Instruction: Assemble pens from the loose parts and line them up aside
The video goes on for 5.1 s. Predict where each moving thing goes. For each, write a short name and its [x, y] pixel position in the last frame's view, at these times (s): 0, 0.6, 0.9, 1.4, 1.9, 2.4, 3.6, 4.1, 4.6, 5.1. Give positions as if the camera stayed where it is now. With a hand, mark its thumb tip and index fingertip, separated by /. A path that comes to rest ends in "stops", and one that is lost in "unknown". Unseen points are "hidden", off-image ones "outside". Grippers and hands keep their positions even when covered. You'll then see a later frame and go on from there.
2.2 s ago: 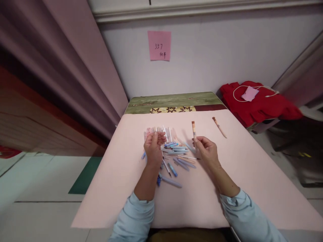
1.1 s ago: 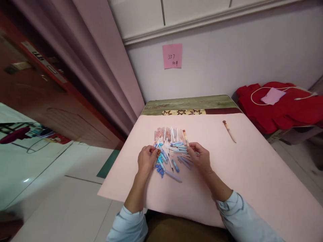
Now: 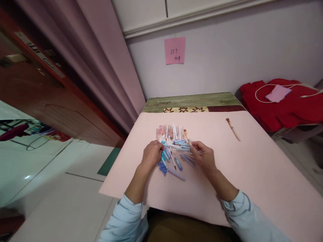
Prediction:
peach pen with brown end: [190, 141] [190, 141] [190, 141] [189, 140] [191, 139] [190, 140] [186, 140] [238, 122] [235, 126] [241, 127]
small brown pen topper: hidden hidden hidden [166, 137] [176, 131] [177, 133] [178, 134] [233, 112] [229, 117] [236, 117]
left hand: [160, 151]/[164, 151] [165, 150]/[167, 151] [161, 151]/[167, 151] [166, 137]/[168, 136] [173, 130]/[176, 127] [174, 130]/[176, 127] [177, 130]/[175, 128] [154, 121]/[158, 123] [149, 124]/[151, 125] [151, 125]/[152, 126]
right hand: [191, 147]/[190, 146] [191, 147]/[190, 146] [191, 147]/[189, 146] [191, 145]/[189, 144] [195, 142]/[192, 140] [194, 143]/[192, 140] [189, 142]/[188, 142] [242, 128]/[242, 130] [238, 128]/[239, 130] [238, 129]/[239, 130]

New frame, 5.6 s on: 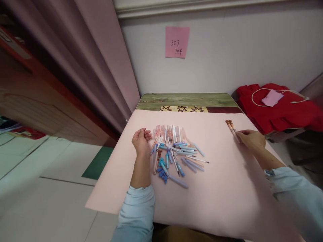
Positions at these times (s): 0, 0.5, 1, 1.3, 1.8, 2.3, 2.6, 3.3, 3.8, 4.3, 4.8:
slim peach pen barrel: [194, 161] [194, 161] [194, 161] [194, 161] [194, 161] [195, 161] [196, 160] [207, 145] [211, 139] [206, 143] [205, 145]
white ink refill: [198, 159] [198, 159] [198, 159] [198, 159] [198, 159] [198, 159] [198, 159] [198, 159] [202, 158] [188, 142] [192, 145]
left hand: [144, 129]/[145, 130] [149, 135]/[147, 135] [153, 135]/[151, 137] [155, 137]/[153, 141] [150, 130]/[149, 131] [148, 145]/[146, 148] [160, 146]/[158, 148] [198, 159]/[201, 159] [202, 157]/[204, 161] [186, 145]/[188, 145] [189, 146]/[191, 147]
right hand: [238, 133]/[239, 135] [231, 136]/[232, 132] [203, 142]/[202, 141] [203, 143]/[202, 142] [198, 149]/[197, 151] [199, 161]/[200, 164] [202, 159]/[202, 162] [209, 147]/[209, 149] [212, 142]/[211, 142] [210, 143]/[207, 142] [208, 145]/[206, 144]

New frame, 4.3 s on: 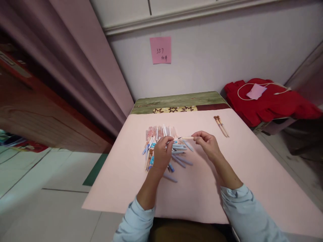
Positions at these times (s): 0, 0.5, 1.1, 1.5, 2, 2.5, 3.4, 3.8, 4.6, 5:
slim peach pen barrel: [191, 138] [190, 140] [186, 147] [194, 138] [191, 143] stops
white ink refill: [175, 139] [179, 141] [180, 144] [191, 134] hidden hidden hidden hidden hidden hidden
peach pen upper tube: [147, 161] [147, 161] [147, 161] [147, 161] [147, 161] [147, 161] [154, 156] [150, 150] [161, 152] [168, 156]
left hand: [172, 142]/[174, 142] [175, 142]/[177, 143] [175, 139]/[175, 126] [137, 143]/[136, 141] [142, 146]/[141, 144] [147, 156]/[144, 161] [155, 163]/[152, 164] [151, 156]/[149, 159] [162, 154]/[161, 154] [152, 163]/[150, 167]
right hand: [195, 138]/[193, 138] [193, 140]/[192, 140] [184, 151]/[185, 149] [195, 141]/[195, 140] [195, 144]/[192, 142] stops

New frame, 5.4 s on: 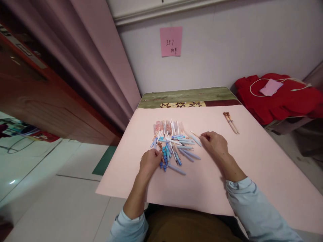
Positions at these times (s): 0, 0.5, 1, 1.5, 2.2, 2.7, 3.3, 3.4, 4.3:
peach pen upper tube with brown end: hidden [158, 149] [152, 127] [149, 128] [152, 127] [155, 129] [156, 129] [156, 129] [165, 130]
left hand: [162, 153]/[161, 159] [162, 153]/[160, 159] [152, 125]/[152, 129] [148, 126]/[150, 128] [152, 126]/[153, 127] [154, 127]/[154, 126] [155, 127]/[155, 127] [155, 127]/[156, 127] [165, 131]/[165, 128]
right hand: [203, 137]/[202, 137] [203, 137]/[201, 138] [196, 141]/[193, 140] [193, 144]/[191, 144] [185, 153]/[182, 152] [186, 152]/[178, 148] [182, 148]/[181, 148] [178, 148]/[178, 149] [177, 138]/[177, 139]

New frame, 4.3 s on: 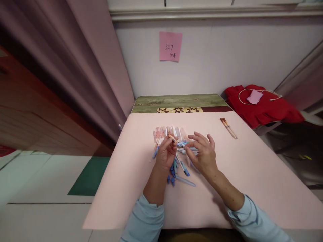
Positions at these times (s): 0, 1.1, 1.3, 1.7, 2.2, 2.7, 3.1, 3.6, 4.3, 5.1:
peach pen upper tube with brown end: [172, 138] [173, 139] [165, 138] [168, 138] [167, 137] [168, 137] [168, 137] [174, 139] [178, 141] [171, 138]
left hand: [173, 139]/[172, 136] [171, 139]/[170, 138] [165, 138]/[163, 137] [167, 138]/[165, 137] [168, 138]/[166, 139] [168, 138]/[167, 138] [169, 138]/[166, 138] [174, 139]/[172, 139] [179, 141]/[177, 140] [169, 139]/[169, 138]
right hand: [187, 147]/[187, 148] [184, 139]/[187, 144] [189, 148]/[190, 149] [191, 165]/[189, 165] [189, 163]/[188, 161] [187, 162]/[185, 161] [187, 162]/[183, 161] [194, 153]/[190, 152] [186, 145]/[184, 144] [200, 160]/[198, 162]

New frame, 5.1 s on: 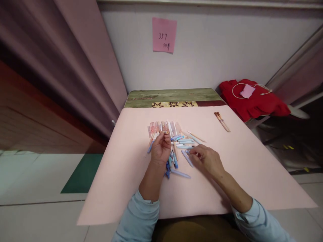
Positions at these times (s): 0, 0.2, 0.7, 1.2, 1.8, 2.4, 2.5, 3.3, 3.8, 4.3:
peach pen upper tube with brown end: [166, 132] [165, 133] [166, 132] [167, 133] [166, 133] [167, 133] [168, 134] [173, 135] [172, 135] [166, 133]
left hand: [163, 134]/[163, 133] [163, 134]/[162, 133] [164, 133]/[163, 133] [165, 133]/[164, 133] [164, 134]/[163, 133] [166, 134]/[165, 133] [167, 134]/[167, 133] [174, 135]/[172, 134] [172, 135]/[171, 135] [165, 134]/[165, 132]
right hand: [194, 154]/[192, 155] [196, 153]/[195, 154] [193, 159]/[194, 160] [196, 149]/[190, 150] [189, 150]/[188, 151] [188, 142]/[188, 143] [184, 137]/[185, 137] [181, 137]/[182, 139] [186, 133]/[187, 135] [198, 126]/[197, 127]

